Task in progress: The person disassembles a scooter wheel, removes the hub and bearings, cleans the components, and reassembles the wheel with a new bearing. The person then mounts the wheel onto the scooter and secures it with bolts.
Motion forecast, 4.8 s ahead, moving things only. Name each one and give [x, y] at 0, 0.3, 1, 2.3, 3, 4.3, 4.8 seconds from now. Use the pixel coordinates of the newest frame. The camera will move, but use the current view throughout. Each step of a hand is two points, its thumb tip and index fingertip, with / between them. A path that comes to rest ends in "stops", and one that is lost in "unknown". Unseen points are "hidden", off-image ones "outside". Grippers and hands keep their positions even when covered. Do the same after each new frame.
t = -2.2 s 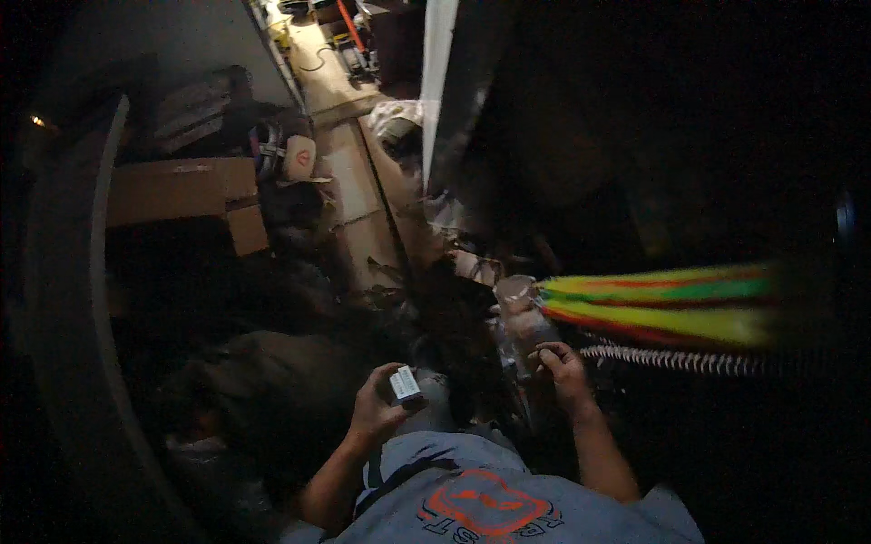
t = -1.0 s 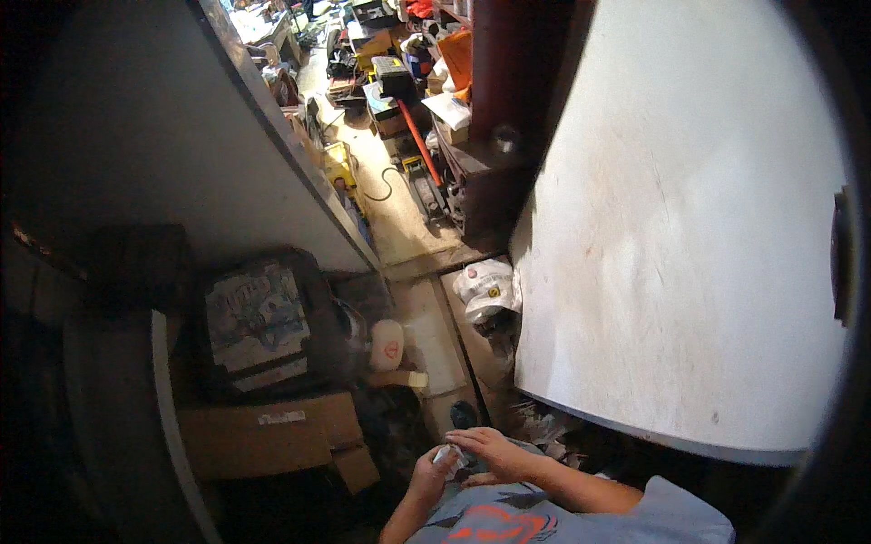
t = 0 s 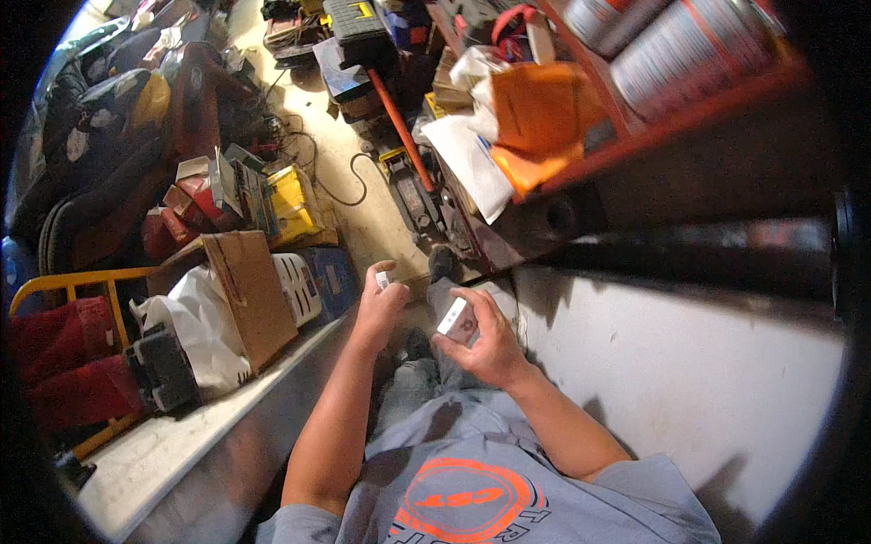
small white bearing box: [382, 280] [380, 213] hidden hidden hidden outside outside
small white bearing box: [456, 320] [438, 195] [305, 99] outside outside outside outside
left hand: [402, 283]/[392, 260] [396, 206]/[390, 201] [305, 92]/[300, 111] outside outside outside outside
right hand: [437, 342]/[457, 293] [423, 224]/[429, 172] [311, 106]/[305, 87] outside outside outside outside

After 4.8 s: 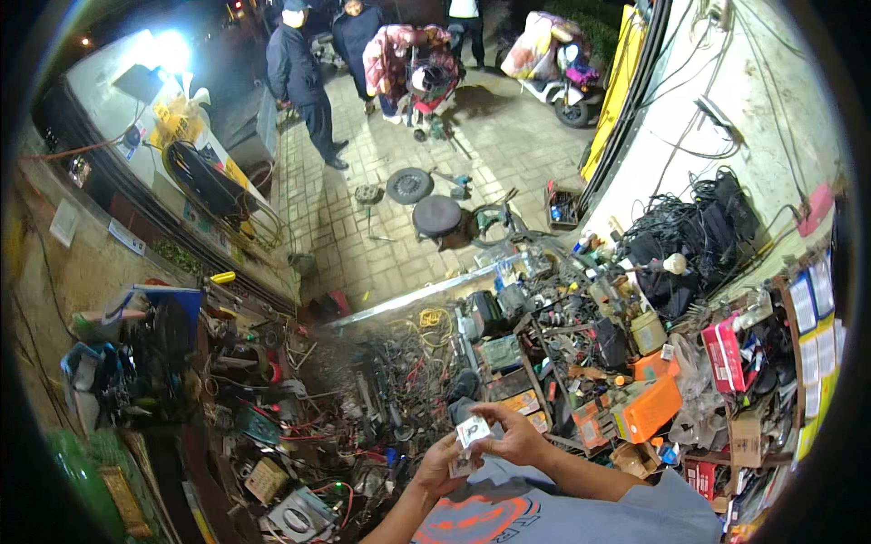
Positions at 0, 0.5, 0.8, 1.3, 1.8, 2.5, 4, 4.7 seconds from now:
small white bearing box: [461, 462] [471, 358] [464, 307] [441, 293] [396, 207] [354, 254] stops
small white bearing box: [472, 431] [415, 241] [366, 179] [314, 178] [333, 189] [337, 247] [319, 200] [316, 201]
clear plastic bearing wrapper: hidden hidden hidden hidden [344, 203] [344, 273] hidden hidden
left hand: [462, 443]/[473, 428] [408, 245]/[440, 246] [375, 200]/[387, 204] [312, 186]/[333, 182] [344, 202]/[348, 199] [342, 273]/[341, 277] [317, 202]/[323, 203] [318, 218]/[314, 211]
right hand: [472, 448]/[472, 411] [409, 265]/[417, 222] [362, 194]/[368, 168] [317, 187]/[302, 176] [328, 178]/[326, 188] [344, 241]/[333, 250] [322, 194]/[315, 207] [317, 193]/[302, 204]

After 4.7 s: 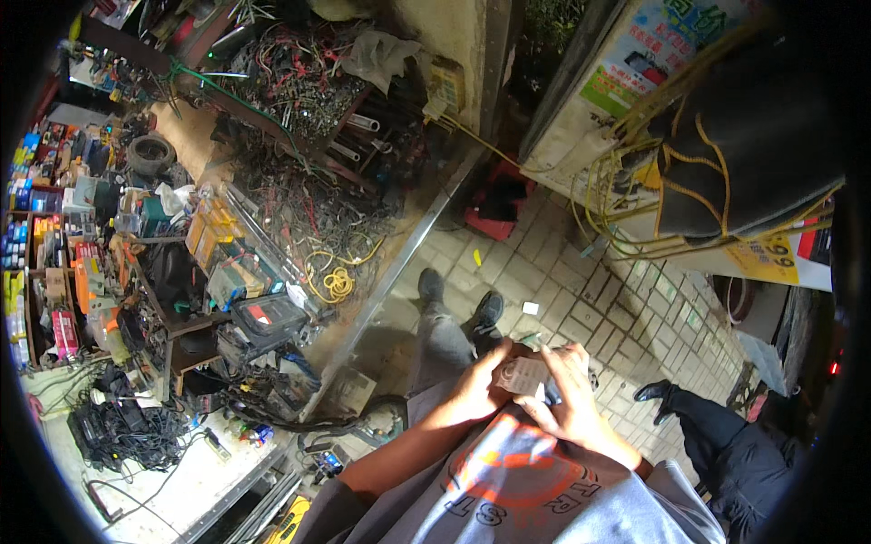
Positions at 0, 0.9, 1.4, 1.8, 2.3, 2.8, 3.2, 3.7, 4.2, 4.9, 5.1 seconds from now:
dark steel driver rod: hidden hidden hidden [362, 168] [326, 194] [307, 223] [330, 317] [349, 337] [390, 353] [377, 355] [398, 368]
short metal socket tool: hidden hidden hidden hidden hidden hidden hidden hidden [377, 188] [374, 245] [417, 283]
left hand: [500, 338]/[531, 347] [417, 363]/[421, 357] [354, 363]/[360, 379] [406, 367]/[418, 381] [403, 333]/[414, 332] [313, 267]/[327, 263] [321, 313]/[331, 313] [344, 338]/[353, 334] [388, 351]/[392, 353] [374, 349]/[380, 351] [387, 359]/[403, 361]
right hand: [518, 402]/[540, 351] [538, 338]/[556, 314] [378, 236]/[390, 228] [369, 185]/[380, 173] [337, 193]/[331, 206] [322, 221]/[309, 240] [344, 299]/[355, 306] [363, 324]/[379, 332] [376, 203]/[383, 192] [368, 258]/[370, 247] [419, 294]/[415, 283]

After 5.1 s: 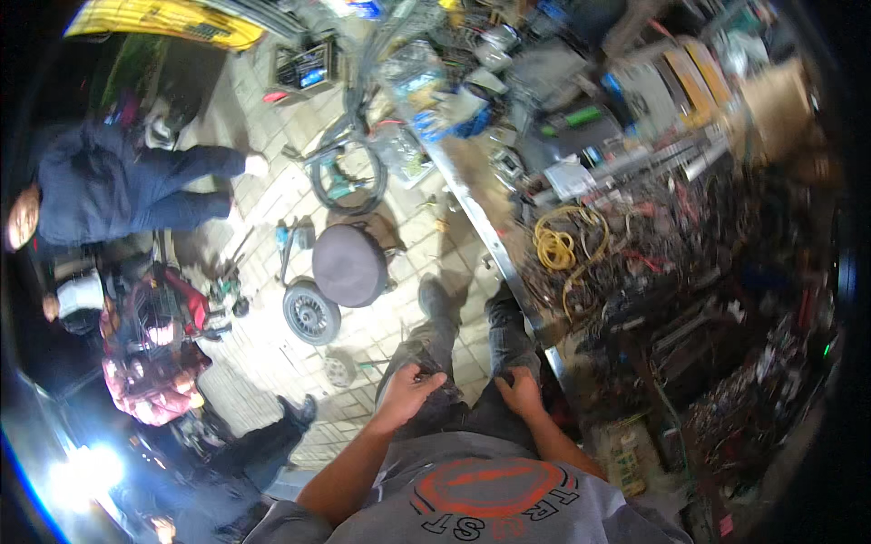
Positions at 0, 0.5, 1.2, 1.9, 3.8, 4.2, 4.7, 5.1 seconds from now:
dark steel driver rod: [426, 379] [311, 406] [275, 416] [311, 296] hidden [306, 310] stops
new steel ball bearing: hidden hidden hidden hidden [284, 359] [297, 345] [327, 323] [331, 317]
short metal socket tool: [508, 379] [507, 319] hidden hidden hidden hidden hidden hidden
clear plastic bearing wrapper: hidden hidden hidden [295, 344] [296, 361] [306, 400] hidden hidden
left hand: [442, 376]/[432, 379] [327, 398]/[338, 399] [273, 404]/[281, 405] [291, 344]/[295, 338] [295, 370]/[300, 365] [304, 407]/[312, 402] [396, 378]/[403, 378] [385, 368]/[386, 376]
right hand: [496, 381]/[508, 369] [494, 326]/[506, 314] [232, 385]/[230, 376] [316, 302]/[320, 292] [282, 360]/[290, 360] [293, 350]/[298, 351] [329, 328]/[331, 327] [331, 319]/[332, 318]

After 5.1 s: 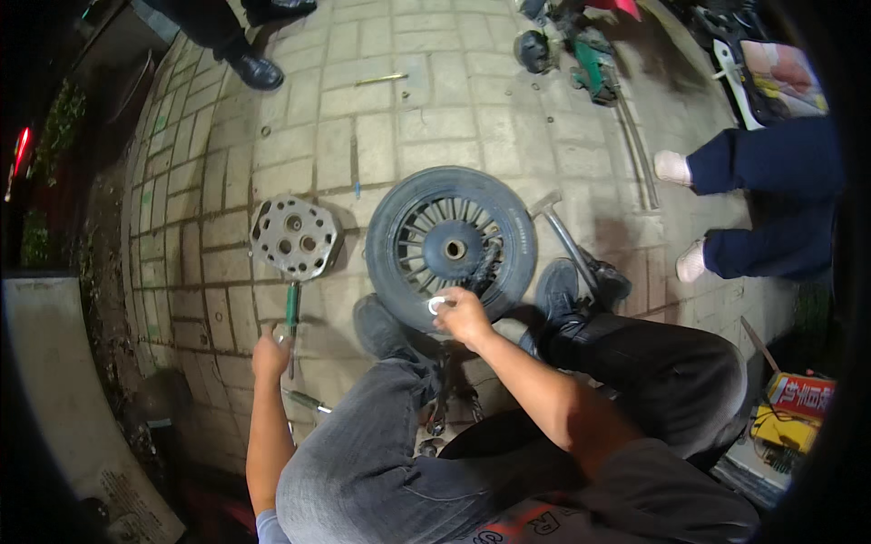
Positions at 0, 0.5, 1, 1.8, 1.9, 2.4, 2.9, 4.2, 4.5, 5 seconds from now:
dark steel driver rod: [487, 265] [487, 265] [487, 265] [460, 276] [458, 276] [482, 260] [473, 254] [459, 245] stops
hammer with dark handle: [568, 242] [568, 242] [568, 242] [568, 242] [568, 242] [568, 242] [568, 242] [568, 242] [564, 245] [607, 266]
new steel ball bearing: [437, 305] [407, 310] [444, 290] hidden hidden hidden [454, 249] hidden hidden hidden
small metal bearing ring: hidden [208, 326] [391, 306] [409, 290] [409, 294] [446, 262] hidden hidden hidden hidden
left hand: [289, 342]/[272, 324] [225, 335]/[230, 330] [391, 306]/[394, 313] [411, 292]/[419, 300] [413, 296]/[420, 299] [454, 289]/[455, 264] [453, 297]/[443, 255] [408, 271]/[403, 273] [404, 284]/[388, 269] [463, 258]/[440, 218]
right hand: [434, 306]/[434, 298] [405, 312]/[403, 304] [441, 292]/[446, 285] [442, 286]/[453, 264] [444, 284]/[452, 266] [469, 268]/[477, 249] [467, 261]/[471, 242] [611, 248]/[617, 246] [577, 286]/[586, 278] [611, 300]/[608, 288]

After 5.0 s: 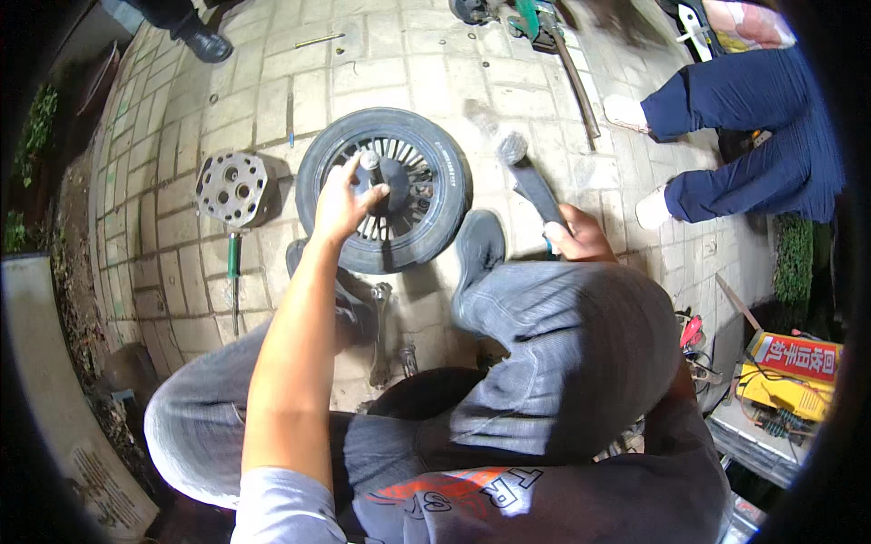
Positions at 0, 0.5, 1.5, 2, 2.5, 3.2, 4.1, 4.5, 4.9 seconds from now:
dark steel driver rod: [373, 177] [370, 177] [368, 182] [369, 181] [367, 181] [370, 178] [486, 179] [510, 174] [510, 174]
scooter wheel with black tire: [382, 190] [382, 190] [382, 190] [382, 190] [382, 190] [382, 190] [382, 190] [381, 190] [313, 161]
hammer with dark handle: [535, 188] [434, 178] [425, 154] [439, 143] [436, 125] [437, 176] [536, 177] stops
left hand: [384, 192]/[360, 155] [381, 179]/[375, 168] [380, 184]/[372, 173] [381, 182]/[373, 172] [380, 183]/[373, 173] [379, 183]/[373, 173] [469, 190]/[460, 194] [432, 199]/[415, 195] [352, 125]/[305, 95]
right hand: [546, 228]/[545, 217] [480, 221]/[493, 219] [477, 206]/[493, 208] [484, 199]/[503, 206] [480, 189]/[500, 192] [475, 220]/[497, 215] [487, 206]/[493, 199] [456, 183]/[459, 200] [404, 118]/[388, 116]

